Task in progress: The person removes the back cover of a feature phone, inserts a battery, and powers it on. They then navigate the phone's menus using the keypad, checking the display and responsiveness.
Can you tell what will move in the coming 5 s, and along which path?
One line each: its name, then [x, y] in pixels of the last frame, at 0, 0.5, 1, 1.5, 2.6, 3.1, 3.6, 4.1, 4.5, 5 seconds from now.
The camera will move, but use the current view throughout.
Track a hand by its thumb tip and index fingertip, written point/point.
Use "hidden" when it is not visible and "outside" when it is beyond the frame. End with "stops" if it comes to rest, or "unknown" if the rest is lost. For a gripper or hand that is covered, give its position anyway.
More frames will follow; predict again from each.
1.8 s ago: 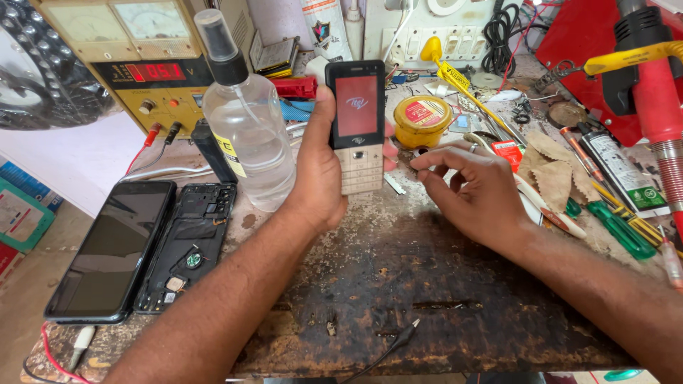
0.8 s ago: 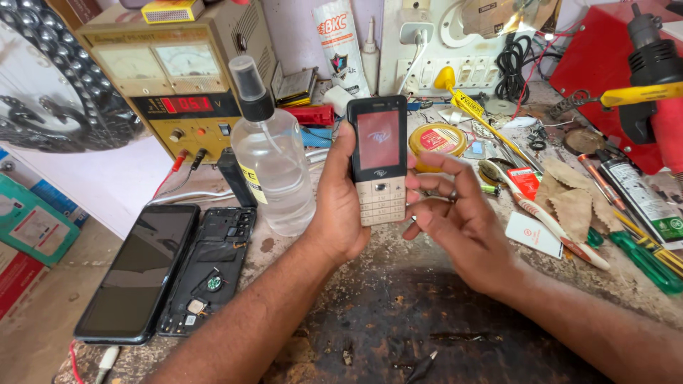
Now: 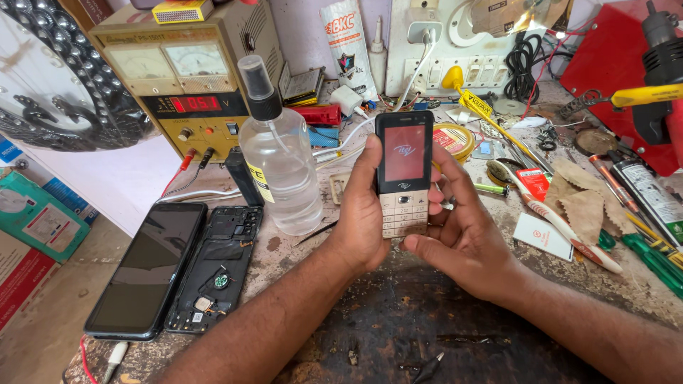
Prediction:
left hand: [365, 141]/[425, 159] [370, 141]/[432, 167] [370, 141]/[431, 165] [369, 142]/[429, 162] [372, 144]/[431, 169] [372, 143]/[432, 168] [371, 142]/[432, 166] [372, 142]/[433, 168] stops

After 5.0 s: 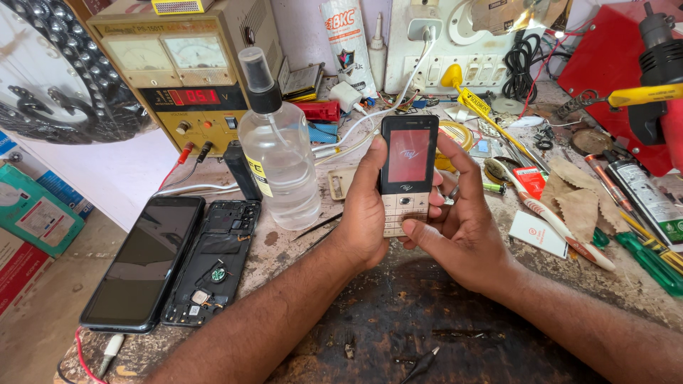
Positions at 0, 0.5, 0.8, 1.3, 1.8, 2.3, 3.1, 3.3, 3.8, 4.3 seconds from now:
black and gold feature phone: [408, 178] [407, 178] [408, 178] [410, 179] [421, 186] [415, 182] [411, 179] stops
left hand: [371, 138]/[433, 169] [370, 140]/[429, 164] [372, 140]/[434, 176] [377, 141]/[434, 167] [389, 149]/[439, 170] [380, 143]/[439, 180] [377, 140]/[436, 173] stops
right hand: [405, 228]/[443, 137] [407, 227]/[442, 139] [408, 222]/[442, 138] [411, 218]/[435, 144] [409, 224]/[426, 165] [411, 220]/[417, 167] [416, 217]/[415, 154] [414, 216]/[415, 154] [422, 213]/[415, 150] [424, 211]/[417, 148]

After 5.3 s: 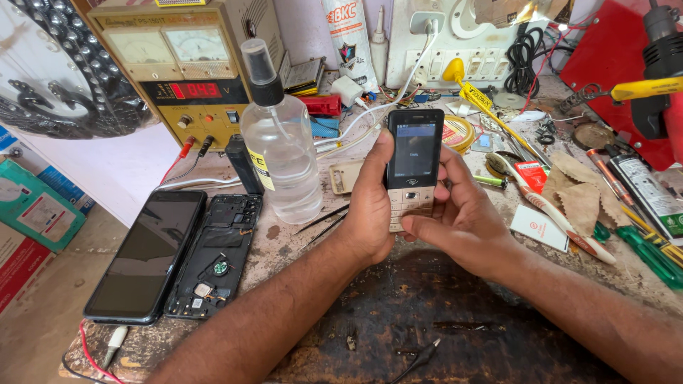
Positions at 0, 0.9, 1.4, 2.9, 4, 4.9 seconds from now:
right hand: [408, 225]/[418, 146] [413, 217]/[415, 148] [406, 223]/[416, 157] [406, 223]/[417, 161] [425, 212]/[416, 142] [410, 228]/[413, 147]

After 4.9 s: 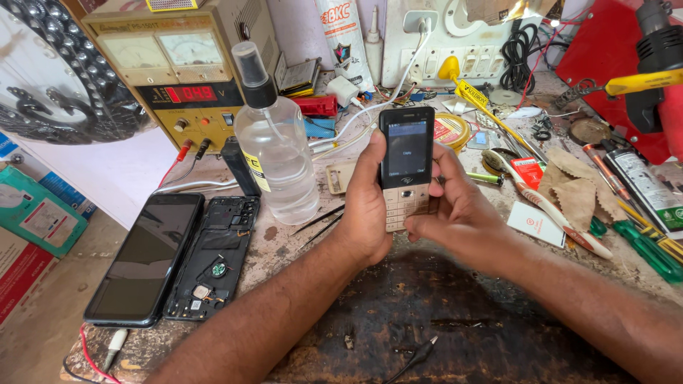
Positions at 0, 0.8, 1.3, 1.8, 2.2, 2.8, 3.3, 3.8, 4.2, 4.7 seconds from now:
right hand: [408, 226]/[410, 145] [418, 216]/[409, 143] [401, 231]/[413, 143] [411, 229]/[408, 147] [422, 228]/[405, 144] [412, 229]/[407, 147] [410, 230]/[407, 149] [418, 226]/[405, 141] [417, 224]/[404, 145] [425, 207]/[411, 145]

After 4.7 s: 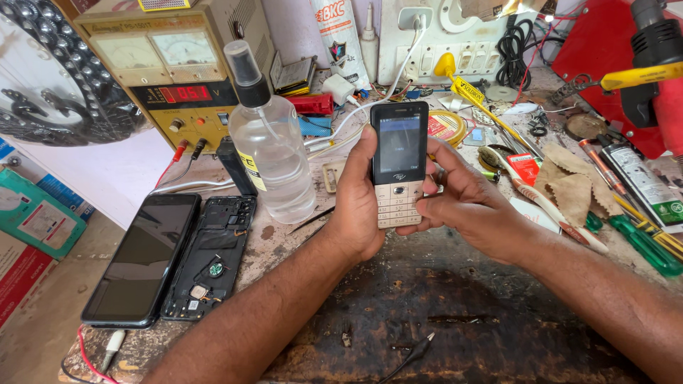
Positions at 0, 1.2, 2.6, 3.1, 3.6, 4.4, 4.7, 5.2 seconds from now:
black and gold feature phone: [398, 167] [417, 176] stops
left hand: [363, 128]/[426, 156] [383, 140]/[436, 156] [374, 136]/[433, 168] [376, 136]/[433, 168] [376, 138]/[434, 171] [375, 135]/[432, 167] [376, 137]/[430, 163] [379, 140]/[431, 154]
right hand: [422, 205]/[408, 142] [406, 202]/[409, 150] [410, 206]/[404, 154] [417, 196]/[406, 154] [417, 196]/[408, 148] [416, 200]/[405, 152] [412, 201]/[404, 154] [408, 201]/[404, 154]

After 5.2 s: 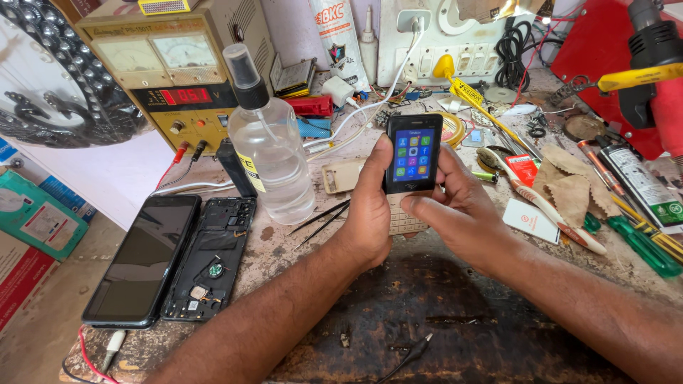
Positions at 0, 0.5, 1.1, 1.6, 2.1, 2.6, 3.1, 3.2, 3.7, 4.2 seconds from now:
right hand: [408, 202]/[404, 156] [409, 204]/[405, 159] [413, 196]/[404, 154] [416, 196]/[406, 151] [415, 197]/[406, 153] [425, 195]/[411, 147] [407, 214]/[407, 154] stops

